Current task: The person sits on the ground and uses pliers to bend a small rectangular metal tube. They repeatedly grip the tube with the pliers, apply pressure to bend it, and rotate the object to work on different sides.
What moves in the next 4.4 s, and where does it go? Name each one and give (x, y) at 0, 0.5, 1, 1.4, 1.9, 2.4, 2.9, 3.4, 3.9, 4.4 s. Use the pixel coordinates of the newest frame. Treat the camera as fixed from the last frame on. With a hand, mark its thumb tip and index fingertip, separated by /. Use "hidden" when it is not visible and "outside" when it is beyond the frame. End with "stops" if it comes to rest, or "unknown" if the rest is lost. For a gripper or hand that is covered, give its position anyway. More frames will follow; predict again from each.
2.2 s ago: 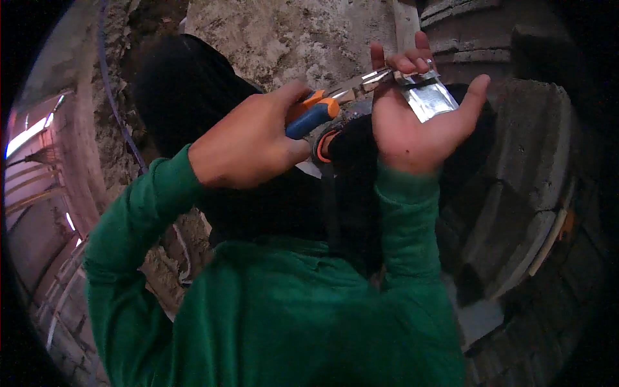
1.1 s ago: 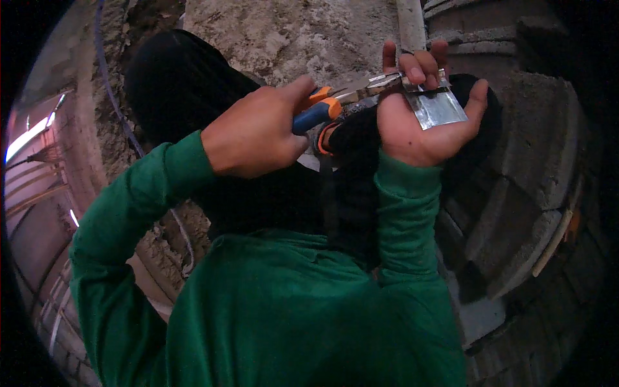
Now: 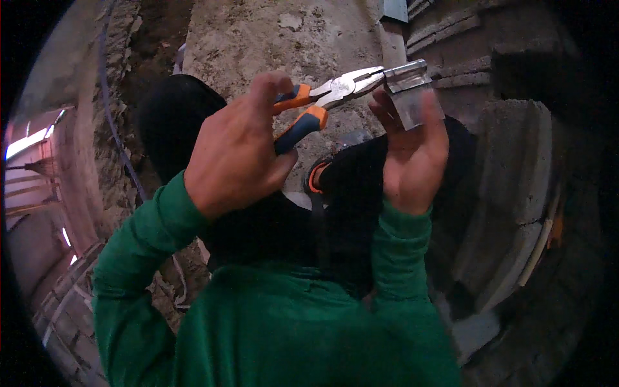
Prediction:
pliers with blue and orange handles: (321, 99) (274, 111) (277, 130) (301, 135) (275, 143) (275, 145) (304, 137) (311, 139) (334, 173) (324, 187)
small sheet metal piece with rolled edge: (413, 93) (427, 74) (396, 83) (387, 88) (383, 93) (364, 103) (369, 104) (389, 127) (421, 194) (396, 221)
left hand: (282, 144)/(286, 97) (272, 169)/(272, 144) (274, 175)/(281, 170) (282, 201)/(304, 180) (239, 211)/(275, 169) (229, 222)/(278, 165) (284, 217)/(310, 150) (273, 201)/(305, 152) (284, 193)/(314, 166) (275, 183)/(288, 173)
right hand: (443, 101)/(414, 79) (437, 90)/(423, 76) (413, 88)/(390, 74) (400, 91)/(378, 77) (400, 92)/(376, 89) (379, 103)/(369, 94) (372, 115)/(381, 113) (360, 139)/(384, 109) (357, 185)/(385, 159) (345, 213)/(376, 179)

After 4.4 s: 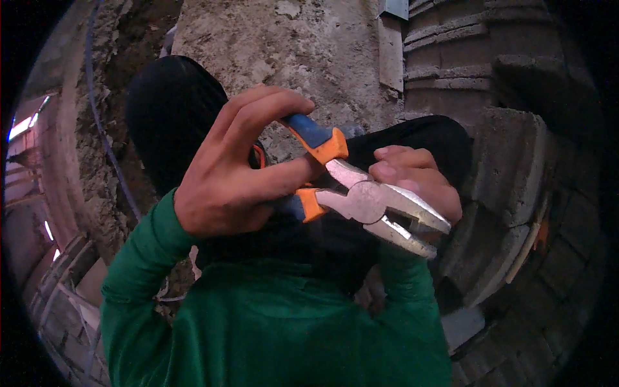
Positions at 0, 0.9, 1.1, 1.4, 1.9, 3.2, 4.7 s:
pliers with blue and orange handles: (334, 186) (316, 158) (314, 146) (324, 122) (293, 147) (298, 170) (295, 127)
small sheet metal piece with rolled edge: (414, 224) (415, 199) (421, 188) (386, 130) (403, 123) (404, 140) (406, 133)
left hand: (279, 179)/(298, 170) (269, 161)/(274, 146) (268, 155)/(278, 138) (273, 183)/(314, 139) (237, 225)/(283, 179) (219, 267)/(285, 233) (231, 168)/(265, 129)
right hand: (361, 215)/(396, 183) (367, 175)/(379, 156) (367, 172)/(383, 153) (402, 130)/(395, 117) (419, 110)/(390, 133) (432, 118)/(386, 117) (417, 111)/(393, 111)

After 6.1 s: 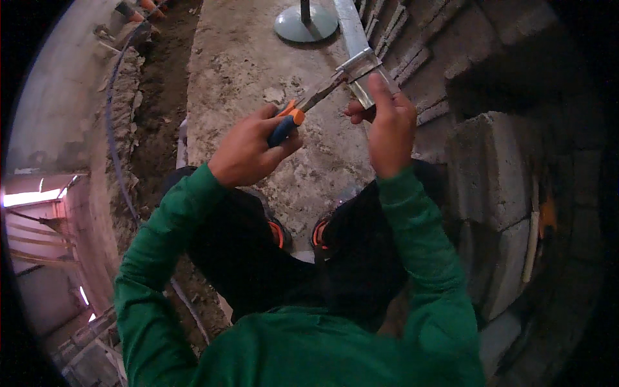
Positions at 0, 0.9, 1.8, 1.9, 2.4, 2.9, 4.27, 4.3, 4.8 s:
pliers with blue and orange handles: (298, 110) (314, 169) (358, 181) (356, 179) (357, 209) (340, 210) (309, 217) (307, 216) (305, 215)
small sheet metal piece with rolled edge: (368, 77) (386, 74) (417, 72) (416, 71) (431, 93) (411, 89) (382, 111) (380, 110) (347, 91)
left hand: (296, 145)/(290, 136) (293, 234)/(323, 233) (309, 247)/(361, 264) (312, 249)/(359, 263) (317, 283)/(338, 289) (332, 271)/(322, 284) (298, 275)/(322, 222) (297, 273)/(318, 218) (303, 277)/(328, 270)
right hand: (377, 74)/(358, 97) (405, 81)/(369, 85) (419, 95)/(398, 107) (420, 96)/(398, 108) (428, 113)/(405, 122) (409, 104)/(385, 117) (387, 111)/(358, 123) (387, 110)/(357, 123) (371, 90)/(348, 118)

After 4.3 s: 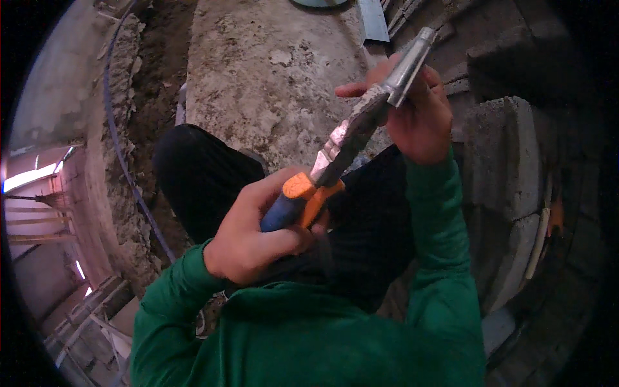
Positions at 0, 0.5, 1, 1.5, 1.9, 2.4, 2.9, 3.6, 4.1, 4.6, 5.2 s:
pliers with blue and orange handles: (317, 180) (318, 178) (262, 45) (260, 57) (229, 62) (257, 124) (272, 145) (278, 149) (281, 136) (290, 127) (290, 121)
small sheet metal piece with rolled edge: (411, 70) (373, 46) (330, 79) (325, 98) (295, 67) (363, 60) (360, 67) (375, 81) (360, 71) (378, 59) (368, 65)
left hand: (304, 247)/(329, 184) (313, 253)/(340, 244) (278, 64)/(298, 62) (277, 78)/(287, 80) (255, 62)/(265, 62) (264, 165)/(263, 156) (271, 199)/(271, 195) (272, 193)/(267, 175) (283, 183)/(280, 173) (291, 171)/(287, 168) (291, 172)/(285, 168)
right hand: (420, 70)/(383, 80) (400, 49)/(372, 74) (348, 72)/(349, 104) (341, 75)/(328, 108) (324, 78)/(330, 66) (381, 68)/(369, 54) (384, 72)/(367, 59) (392, 87)/(380, 70) (381, 68)/(368, 62) (399, 63)/(386, 57) (391, 64)/(374, 59)

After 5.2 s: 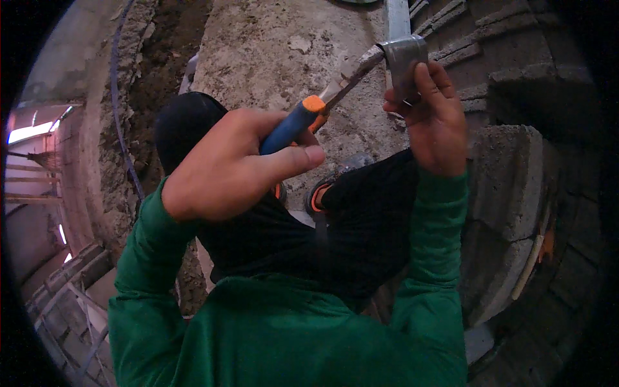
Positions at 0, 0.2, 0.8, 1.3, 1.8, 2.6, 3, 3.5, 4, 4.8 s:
pliers with blue and orange handles: (320, 104) (312, 102) (310, 89) (310, 87) (310, 100) (317, 116) (327, 140) (345, 126) (356, 131) (285, 106)
small sheet metal piece with rolled edge: (405, 66) (401, 66) (394, 72) (407, 65) (401, 69) (406, 76) (421, 85) (435, 66) (443, 65) (439, 55)
left hand: (315, 159)/(304, 153) (307, 156)/(298, 144) (294, 123)/(283, 114) (293, 124)/(286, 111) (294, 153)/(294, 145) (313, 156)/(301, 156) (316, 193)/(309, 189) (336, 174)/(335, 162) (350, 182)/(348, 176) (298, 146)/(307, 127)
right hand: (429, 70)/(412, 61) (423, 68)/(404, 65) (409, 71)/(396, 73) (424, 66)/(408, 67) (420, 68)/(402, 67) (426, 76)/(410, 69) (449, 92)/(432, 73) (455, 81)/(437, 66) (464, 84)/(445, 63) (443, 78)/(444, 68)

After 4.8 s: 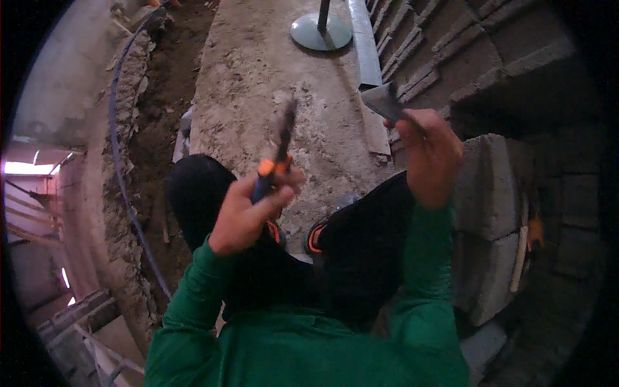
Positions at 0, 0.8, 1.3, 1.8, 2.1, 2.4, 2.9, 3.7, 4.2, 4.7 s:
pliers with blue and orange handles: (277, 164) (293, 128) (287, 112) (313, 168) (307, 162) (298, 145) (290, 109) (278, 101) (267, 115) (257, 125)
small sheet metal piece with rolled edge: (389, 104) (339, 148) (342, 116) (378, 106) (376, 107) (376, 107) (363, 111) (359, 110) (358, 134) (341, 139)
left hand: (290, 195)/(295, 179) (306, 156)/(305, 121) (307, 143)/(298, 114) (316, 201)/(320, 188) (312, 197)/(320, 188) (287, 180)/(295, 149) (254, 129)/(278, 99) (236, 123)/(263, 91) (221, 134)/(249, 104) (211, 140)/(231, 119)
right hand: (394, 123)/(394, 115) (342, 158)/(351, 110) (368, 115)/(361, 92) (409, 110)/(392, 90) (407, 110)/(391, 93) (401, 111)/(389, 102) (395, 124)/(382, 114) (371, 127)/(377, 110) (358, 147)/(370, 139) (347, 152)/(356, 144)

